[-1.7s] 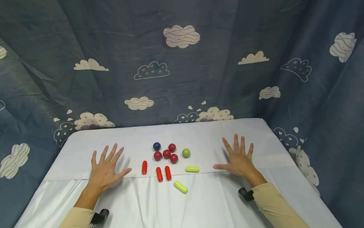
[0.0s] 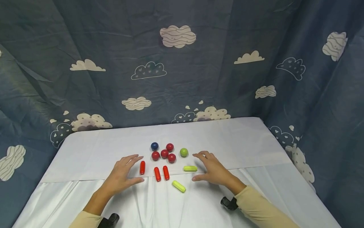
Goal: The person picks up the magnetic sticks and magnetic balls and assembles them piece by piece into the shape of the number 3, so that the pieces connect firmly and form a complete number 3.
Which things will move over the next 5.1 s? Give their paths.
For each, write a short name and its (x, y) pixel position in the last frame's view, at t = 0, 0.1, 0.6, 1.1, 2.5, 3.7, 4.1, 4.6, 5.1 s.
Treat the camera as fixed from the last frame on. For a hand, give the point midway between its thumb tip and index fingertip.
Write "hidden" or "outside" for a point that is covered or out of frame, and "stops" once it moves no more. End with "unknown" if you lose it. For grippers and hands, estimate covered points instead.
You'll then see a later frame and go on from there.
yellow-green magnetic stick: (179, 186) (179, 186) (179, 186) (178, 186) (171, 194) stops
left hand: (149, 168) (152, 170) (164, 177) (171, 183) (174, 195) stops
right hand: (197, 166) (194, 169) (187, 181) (185, 188) (180, 194) (178, 196) (183, 178) (190, 153) (188, 152)

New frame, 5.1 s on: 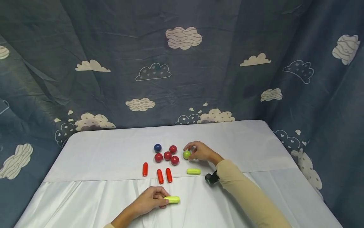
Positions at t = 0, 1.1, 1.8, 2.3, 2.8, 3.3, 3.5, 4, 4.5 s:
green magnetic ball: (187, 155) (191, 155) (189, 184) (186, 195) stops
right hand: (191, 154) (195, 156) (193, 185) (191, 196) (189, 196) stops

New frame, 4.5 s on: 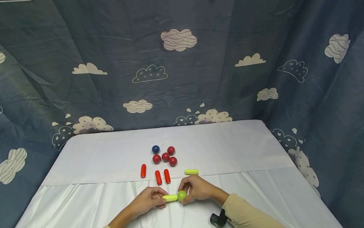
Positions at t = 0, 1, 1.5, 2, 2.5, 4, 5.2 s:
blue magnetic ball: (155, 149) (155, 149) (155, 149) (155, 149) (151, 141) (151, 194) (156, 198)
left hand: (173, 198) (156, 149) (159, 147) (162, 149) (158, 141) (160, 194) (166, 198)

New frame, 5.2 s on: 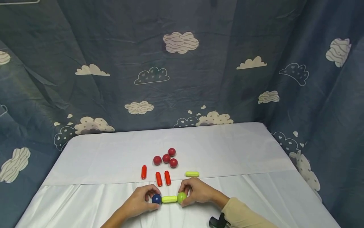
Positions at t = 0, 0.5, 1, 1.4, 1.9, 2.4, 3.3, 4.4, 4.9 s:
yellow-green magnetic stick: (192, 174) (192, 174) (192, 174) (192, 174) (192, 174) (192, 174) (190, 173) (185, 179) (182, 182)
left hand: (166, 200) (167, 201) (172, 199) (178, 198) stops
right hand: (186, 198) (186, 199) (186, 198) (186, 198) (186, 198) (191, 180) (193, 175) (186, 176) (184, 179)

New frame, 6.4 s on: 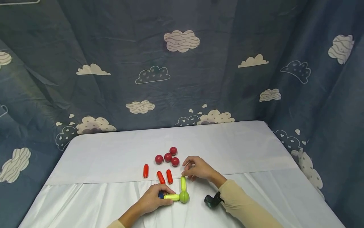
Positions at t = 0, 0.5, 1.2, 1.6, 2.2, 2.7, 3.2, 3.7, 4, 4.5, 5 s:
red magnetic ball: (175, 162) (175, 162) (176, 164) (177, 165) (181, 163) (184, 164) (183, 169) stops
right hand: (187, 170) (182, 161) (182, 163) (183, 165) (184, 160) (185, 161) (186, 166) (186, 169) stops

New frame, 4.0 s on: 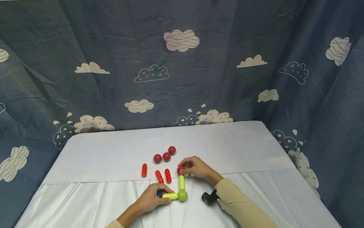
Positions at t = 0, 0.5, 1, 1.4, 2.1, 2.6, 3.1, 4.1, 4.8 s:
red magnetic stick: (168, 175) (168, 175) (168, 175) (168, 175) (168, 176) (170, 174) (177, 159) (182, 159) (180, 161)
right hand: (184, 169) (184, 169) (184, 169) (179, 170) (173, 175) (174, 174) (182, 159) stops

